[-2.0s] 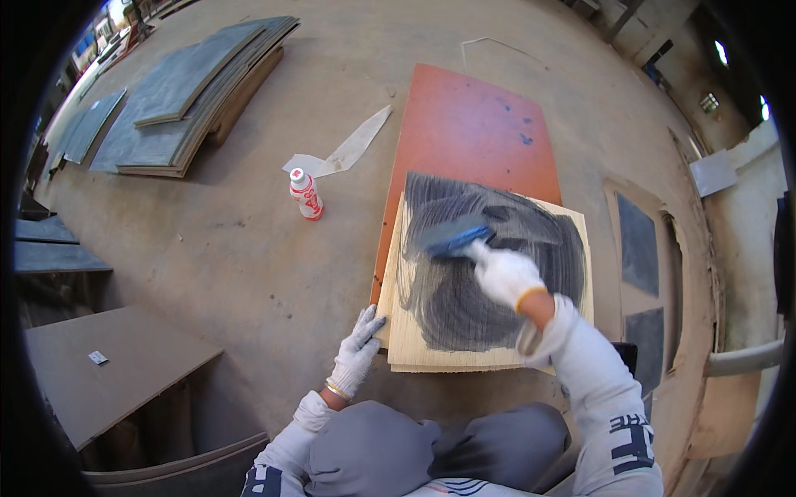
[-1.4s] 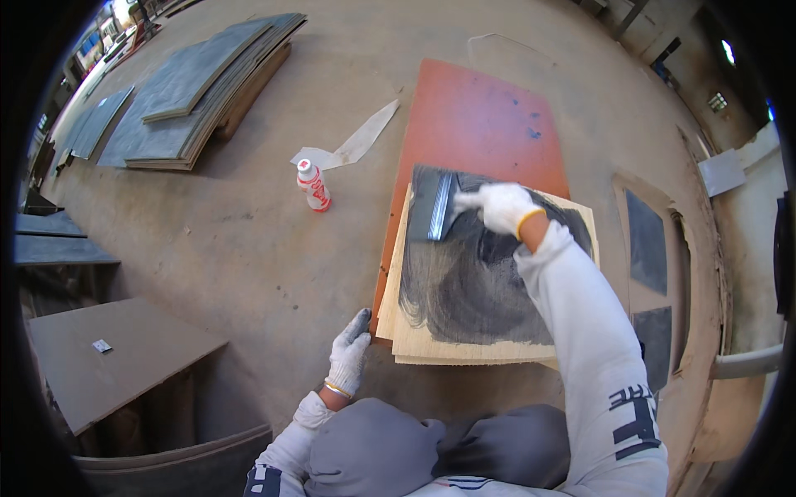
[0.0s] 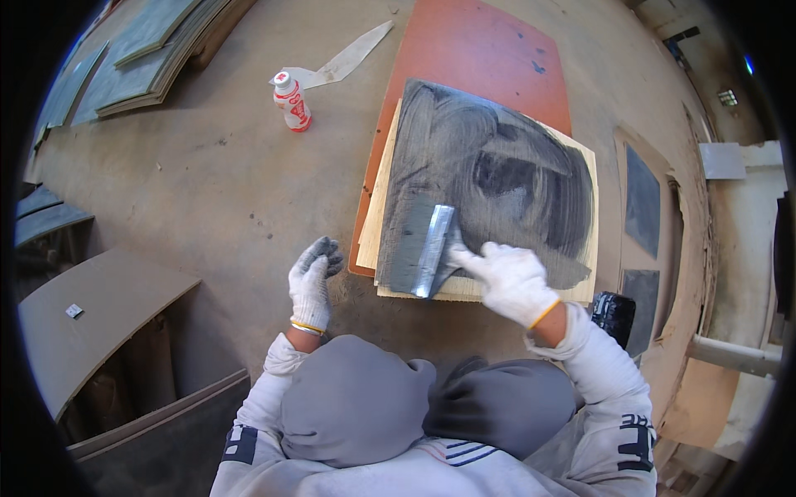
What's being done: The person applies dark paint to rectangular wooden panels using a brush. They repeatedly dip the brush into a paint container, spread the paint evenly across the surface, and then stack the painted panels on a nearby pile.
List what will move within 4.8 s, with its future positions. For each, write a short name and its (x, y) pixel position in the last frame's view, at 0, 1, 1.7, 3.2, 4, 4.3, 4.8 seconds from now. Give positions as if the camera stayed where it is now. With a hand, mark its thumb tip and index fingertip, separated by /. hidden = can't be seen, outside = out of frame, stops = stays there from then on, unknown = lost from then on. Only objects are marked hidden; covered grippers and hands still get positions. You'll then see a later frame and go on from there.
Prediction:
wide paint brush with blue metal band: (443, 252) (494, 256) (473, 255) (547, 253) (570, 273) (571, 276) (574, 174)
left hand: (323, 258)/(324, 239) (283, 280)/(283, 263) (283, 265)/(286, 246) (563, 230)/(597, 234) (578, 252)/(574, 271) (578, 255)/(574, 275) (563, 174)/(569, 171)
right hand: (487, 275)/(461, 253) (498, 231)/(499, 219) (474, 236)/(475, 223) (557, 229)/(555, 219) (475, 370)/(481, 360) (459, 363)/(464, 351) (462, 359)/(466, 349)

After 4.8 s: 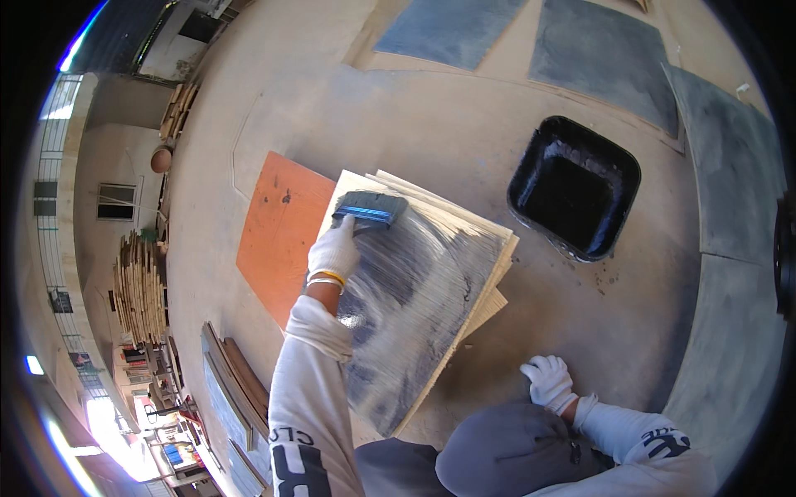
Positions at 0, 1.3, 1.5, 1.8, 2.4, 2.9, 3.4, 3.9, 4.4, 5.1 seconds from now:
wide paint brush with blue metal band: (361, 217) (398, 218) (426, 238) (416, 235) (377, 230) (359, 233) (348, 216) (352, 196) (346, 230) (393, 300)
left hand: (355, 243)/(360, 220) (396, 247)/(393, 226) (424, 266)/(419, 248) (414, 257)/(406, 249) (366, 251)/(369, 237) (366, 264)/(348, 246) (358, 243)/(356, 240) (362, 227)/(360, 227) (348, 250)/(346, 243) (406, 327)/(392, 303)
right hand: (532, 378)/(525, 369) (532, 377)/(525, 368) (533, 377)/(525, 366) (534, 376)/(526, 364) (531, 374)/(524, 362) (533, 378)/(526, 364) (534, 376)/(527, 363) (533, 377)/(527, 363) (535, 374)/(529, 361) (544, 365)/(536, 351)

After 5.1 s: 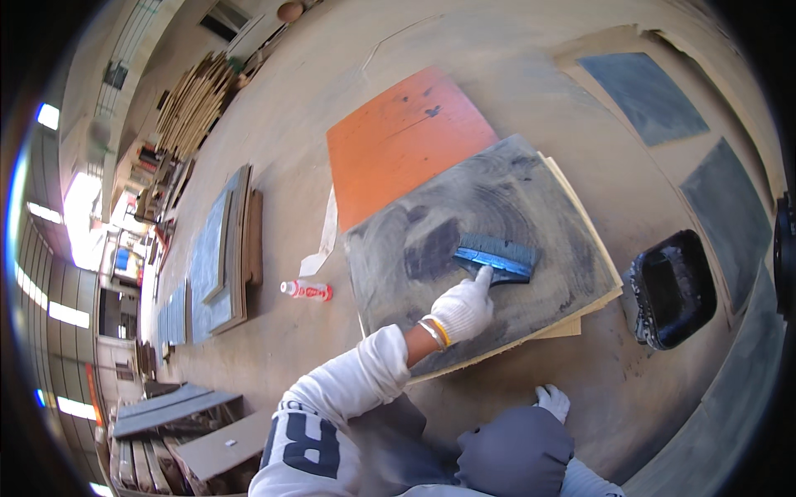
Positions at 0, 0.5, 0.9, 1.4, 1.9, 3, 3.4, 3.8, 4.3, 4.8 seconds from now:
wide paint brush with blue metal band: (491, 266) (368, 259) (400, 319) (528, 221) (661, 307) (682, 283) (685, 310) stops
thin wooden panel painted dark grey: (483, 251) (483, 251) (483, 251) (483, 251) (483, 251) (483, 251) (468, 268) (457, 281) (382, 271) (171, 381)
left hand: (484, 296)/(481, 267) (352, 277)/(366, 261) (378, 338)/(395, 319) (507, 235)/(519, 218) (634, 342)/(631, 282) (381, 378)/(384, 366) (383, 374)/(387, 365) (350, 363)/(372, 364) (267, 334)/(280, 330) (134, 458)/(139, 448)
right hand: (537, 403)/(540, 388) (544, 400)/(546, 385) (537, 404)/(541, 387) (532, 403)/(537, 387) (627, 361)/(633, 343) (693, 294)/(698, 293) (594, 243)/(613, 229) (619, 292)/(622, 282) (596, 288)/(576, 280) (304, 264)/(296, 276)

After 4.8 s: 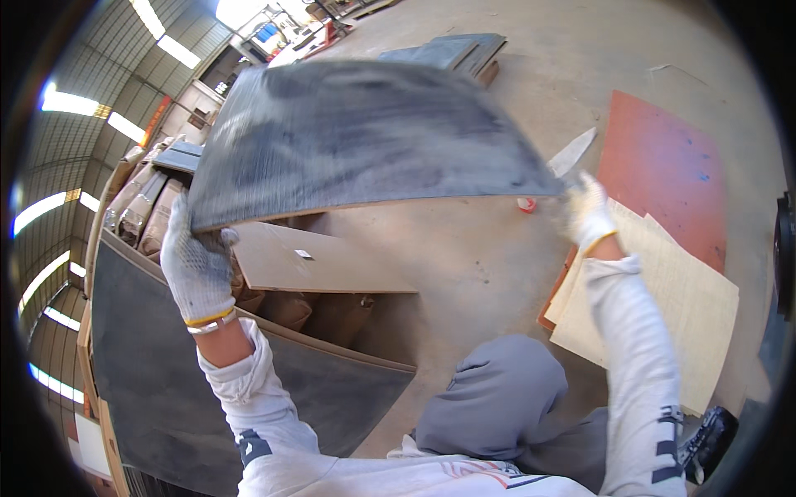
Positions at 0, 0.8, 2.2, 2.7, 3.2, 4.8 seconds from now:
wide paint brush with blue metal band: (696, 465) (696, 465) (696, 465) (696, 465) (700, 451) (712, 440)
thin wooden panel painted dark grey: (354, 139) (316, 247) (415, 265) stops
left hand: (173, 201)/(195, 189) (250, 254)/(263, 260) (477, 252)/(477, 232) (559, 302)/(546, 286) (536, 320)/(557, 283) (532, 317)/(551, 273)
right hand: (581, 173)/(557, 171) (425, 273)/(411, 280) (520, 175)/(508, 174) unknown

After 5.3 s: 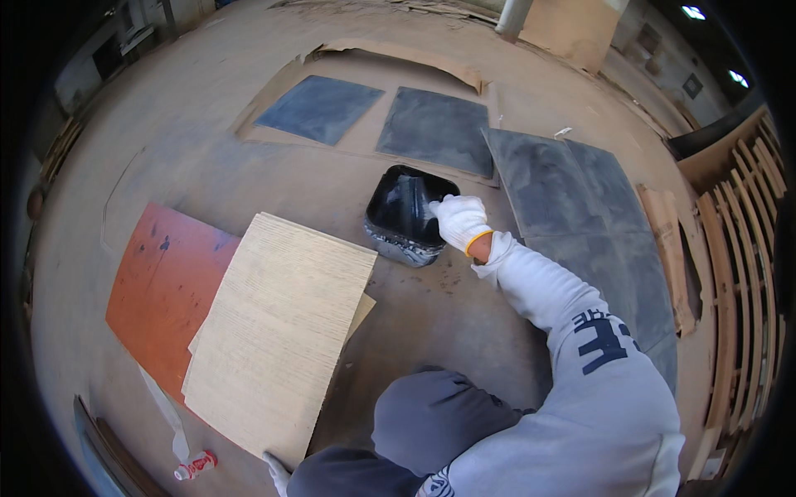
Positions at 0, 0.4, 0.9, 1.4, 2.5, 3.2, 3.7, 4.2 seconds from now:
wide paint brush with blue metal band: (420, 206) (432, 202) (295, 294) (259, 262) (281, 395) (347, 284) (304, 254) (247, 270)
left hand: (289, 454)/(260, 448) (303, 464)/(264, 453) (318, 460)/(275, 449) (327, 446)/(280, 448) stops
right hand: (445, 215)/(442, 218) (454, 208)/(446, 201) (340, 299)/(318, 278) (285, 274)/(278, 265) (306, 379)/(281, 379) (379, 303)/(357, 282) (323, 266)/(314, 249) (267, 273)/(259, 263)

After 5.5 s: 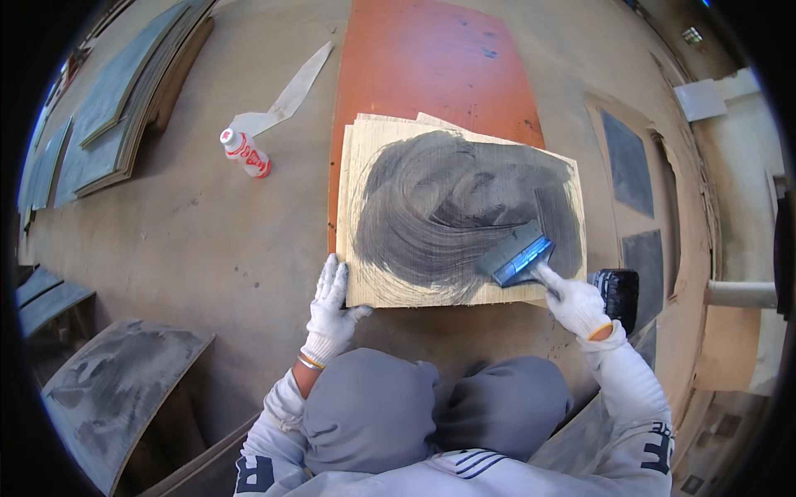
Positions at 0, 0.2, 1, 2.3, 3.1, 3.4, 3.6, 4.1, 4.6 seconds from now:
wide paint brush with blue metal band: (526, 261) (496, 251) (506, 155) (530, 168) (557, 176) (565, 175) (507, 175) (414, 195) (387, 155)
left hand: (366, 312)/(344, 264) (365, 312)/(344, 264) (379, 313)/(354, 267) (351, 313)/(327, 268) (351, 311)/(325, 268) (365, 312)/(339, 267) (362, 312)/(337, 267) (363, 308)/(348, 278) (363, 303)/(352, 282)
right hand: (546, 296)/(535, 270) (521, 285)/(515, 256) (504, 171)/(506, 164) (540, 190)/(535, 173) (563, 196)/(561, 182) (571, 197)/(567, 180) (521, 198)/(514, 176) (461, 193)/(426, 187) (427, 154)/(406, 150)

